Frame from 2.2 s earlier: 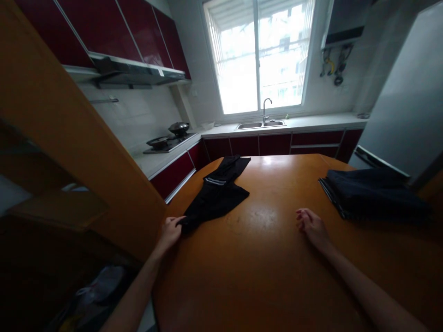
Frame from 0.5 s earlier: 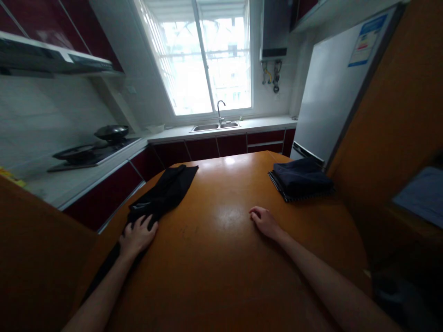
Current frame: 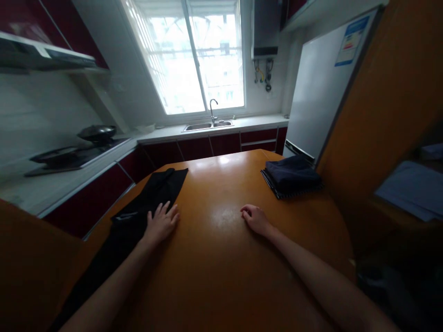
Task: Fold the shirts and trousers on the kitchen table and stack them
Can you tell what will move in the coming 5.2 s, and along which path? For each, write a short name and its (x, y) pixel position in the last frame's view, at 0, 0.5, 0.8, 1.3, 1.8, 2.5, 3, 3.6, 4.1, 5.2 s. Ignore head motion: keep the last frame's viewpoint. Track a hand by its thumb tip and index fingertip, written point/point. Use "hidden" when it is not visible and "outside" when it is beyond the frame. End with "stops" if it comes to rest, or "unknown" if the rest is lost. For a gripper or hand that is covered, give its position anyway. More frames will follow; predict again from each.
navy button shirt: (292, 172) (292, 172) (292, 170) (270, 181) (226, 224) (212, 220) (218, 233) (213, 256) (225, 264) (233, 257)
left hand: (176, 214)/(176, 206) (172, 187)/(170, 186) (176, 191)/(177, 188) (183, 203)/(186, 201) (222, 229)/(222, 210) (196, 210)/(198, 199) (193, 224)/(204, 222) (200, 262)/(207, 260) (220, 233)/(224, 212) (222, 199)/(223, 202)
right hand: (244, 213)/(240, 213) (254, 197)/(249, 193) (279, 182)/(280, 178) (240, 208)/(240, 200) (237, 218)/(229, 215) (251, 207)/(250, 198) (245, 285)/(238, 290) (232, 237)/(227, 237) (240, 215)/(238, 217) (261, 196)/(258, 200)

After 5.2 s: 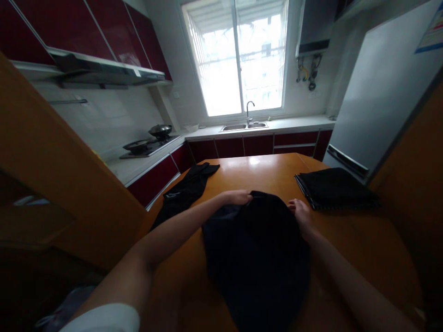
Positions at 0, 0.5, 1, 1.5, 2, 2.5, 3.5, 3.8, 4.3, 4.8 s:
navy button shirt: (258, 254) (216, 126) (201, 166) (184, 209) (178, 201) stops
plain black garment: (336, 187) (336, 187) (336, 187) (336, 187) (336, 187) (336, 187) (333, 182) (305, 189) (266, 211) (261, 202)
left hand: (253, 195)/(254, 199) (179, 89)/(196, 92) unknown
right hand: (294, 200)/(290, 204) (300, 197)/(298, 196) (288, 205)/(287, 204) (283, 211)/(282, 209) (282, 210)/(279, 210) (281, 210)/(278, 209) (323, 193)/(322, 194) (281, 206)/(281, 209) (256, 244)/(249, 220) (273, 216)/(273, 221)

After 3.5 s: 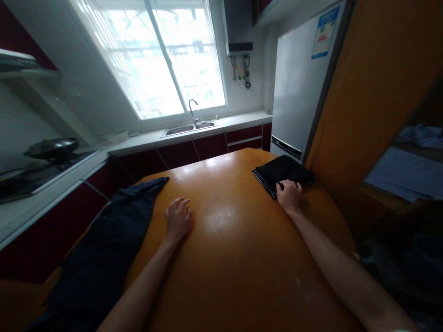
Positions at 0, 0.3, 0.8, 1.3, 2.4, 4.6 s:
plain black garment: (284, 172) (264, 187) (232, 224) (225, 217) (231, 303) (179, 264)
left hand: (188, 208)/(189, 201) (205, 221)/(206, 212) (199, 239)/(210, 231) (200, 236)/(202, 221) (180, 219)/(181, 210) (113, 139)/(120, 129)
right hand: (279, 183)/(278, 184) (247, 211)/(247, 213) (230, 265)/(217, 241) (242, 224)/(243, 228) (241, 199)/(239, 194) (271, 195)/(265, 205)

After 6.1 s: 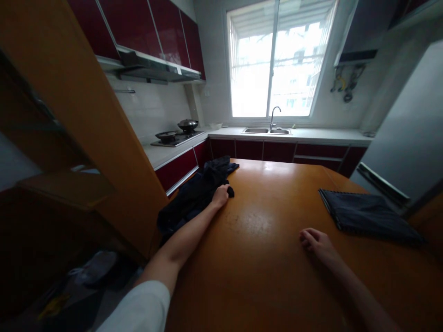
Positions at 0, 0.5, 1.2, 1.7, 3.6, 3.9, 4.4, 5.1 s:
gray shirt with white piping: (367, 214) (367, 214) (369, 207) (370, 211) (271, 235) (270, 235) stops
left hand: (227, 190)/(231, 186) (211, 178)/(214, 174) (255, 212)/(257, 213) (256, 213)/(258, 215) (241, 192)/(244, 190) (248, 205)/(251, 200) (267, 228)/(271, 221) (257, 217)/(264, 216)
right hand: (302, 232)/(301, 237) (318, 216)/(314, 213) (344, 214)/(350, 209) (342, 213)/(339, 214) (302, 225)/(297, 219) (295, 227)/(292, 229) (293, 241)/(293, 241) (273, 241)/(266, 239)

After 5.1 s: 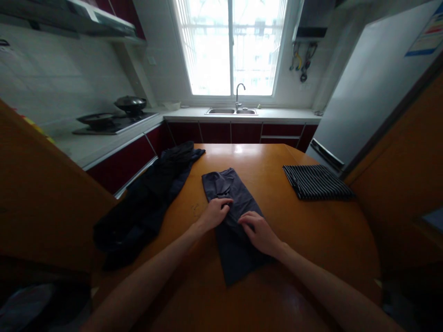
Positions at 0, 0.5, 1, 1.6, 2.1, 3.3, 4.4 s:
gray shirt with white piping: (237, 221) (228, 221) (221, 241) (219, 245) (220, 243) (219, 232) (216, 239)
left hand: (226, 206)/(233, 203) (216, 205)/(209, 210) (230, 216)/(231, 217) (248, 227)/(246, 214) (241, 225)/(247, 222) (240, 231)/(248, 234) (211, 255)/(212, 256)
right hand: (244, 226)/(236, 226) (248, 223)/(246, 222) (239, 224)/(241, 232) (252, 209)/(248, 211) (248, 211)/(250, 223) (257, 214)/(257, 206) (237, 236)/(235, 237)

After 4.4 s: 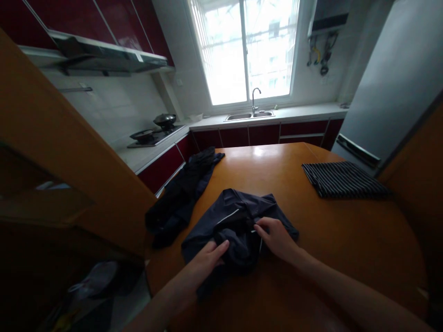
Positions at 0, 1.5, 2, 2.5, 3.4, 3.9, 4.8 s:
gray shirt with white piping: (235, 231) (184, 75) (189, 182) (194, 182) (197, 170) (184, 180) (184, 180)
black and white striped shirt: (343, 179) (343, 179) (343, 179) (343, 179) (343, 179) (339, 175) (274, 216)
left hand: (231, 240)/(231, 243) (161, 81)/(185, 89) (161, 186)/(165, 181) (158, 194)/(149, 184) (193, 171)/(191, 173) (245, 200)/(248, 202) (231, 192)/(234, 188)
right hand: (253, 227)/(252, 228) (281, 197)/(280, 197) (276, 204)/(274, 204) (275, 206)/(273, 207) (288, 192)/(283, 189) (323, 185)/(322, 185) (354, 180)/(348, 181)

